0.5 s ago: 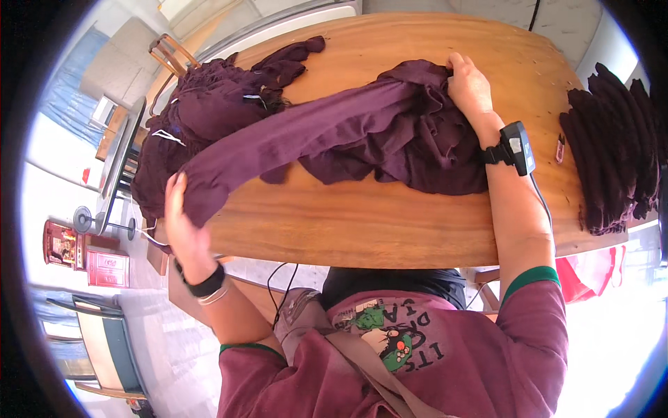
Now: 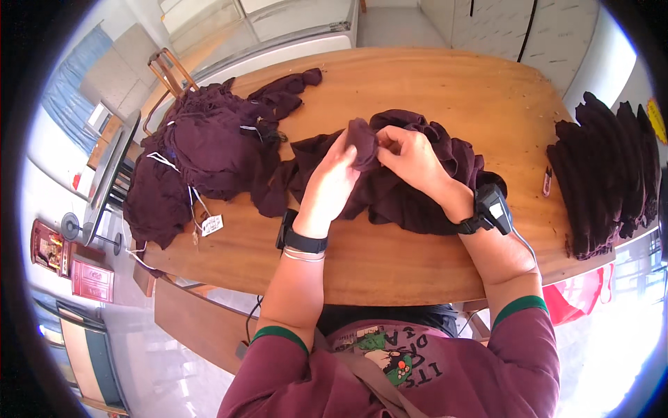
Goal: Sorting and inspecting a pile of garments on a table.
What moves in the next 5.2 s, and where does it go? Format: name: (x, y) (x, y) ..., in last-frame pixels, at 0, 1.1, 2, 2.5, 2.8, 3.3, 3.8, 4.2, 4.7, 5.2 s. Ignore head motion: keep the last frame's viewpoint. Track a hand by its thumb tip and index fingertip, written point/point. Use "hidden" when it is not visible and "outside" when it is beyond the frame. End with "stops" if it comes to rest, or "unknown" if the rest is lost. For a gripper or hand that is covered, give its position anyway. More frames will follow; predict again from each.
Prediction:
maroon knit garment piece: (363, 162) (356, 164) (358, 167) (358, 163) (370, 162) (366, 157) (347, 165) (366, 160) (380, 158) (383, 152)
left hand: (348, 144)/(363, 127) (343, 153)/(336, 153) (345, 150)/(348, 147) (340, 166)/(346, 136) (348, 148)/(339, 144) (371, 161)/(361, 163) (275, 134)/(278, 146) (343, 147)/(327, 142) (365, 159)/(361, 146) (361, 162)/(357, 156)
right hand: (374, 155)/(376, 147) (367, 162)/(363, 156) (374, 156)/(374, 150) (386, 131)/(383, 128) (392, 130)/(389, 126) (383, 138)/(379, 129) (388, 153)/(381, 138) (393, 140)/(379, 132) (396, 133)/(384, 126) (397, 126)/(385, 115)

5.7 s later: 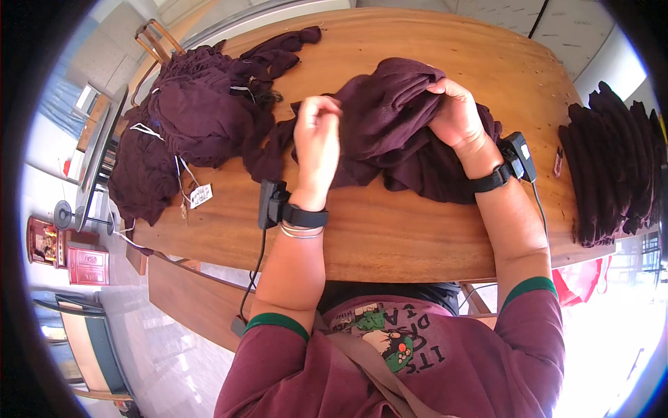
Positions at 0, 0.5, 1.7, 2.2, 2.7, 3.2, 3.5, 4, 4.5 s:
maroon knit garment piece: (381, 113) (338, 123) (347, 128) (401, 105) (337, 145) (333, 135) (327, 136) (329, 141) (349, 143)
left hand: (330, 114)/(332, 111) (286, 98)/(299, 95) (203, 127)/(186, 126) (279, 98)/(284, 93) (223, 153)/(213, 142) (415, 160)/(417, 141) (387, 124)/(390, 123) (374, 112)/(379, 110) (377, 117)/(380, 108)
right hand: (427, 89)/(409, 72) (370, 133)/(368, 124) (413, 107)/(416, 83) (513, 46)/(516, 47) (419, 73)/(414, 64) (420, 95)/(417, 94) (412, 126)/(416, 120) (416, 119)/(417, 104) (418, 120)/(421, 113)

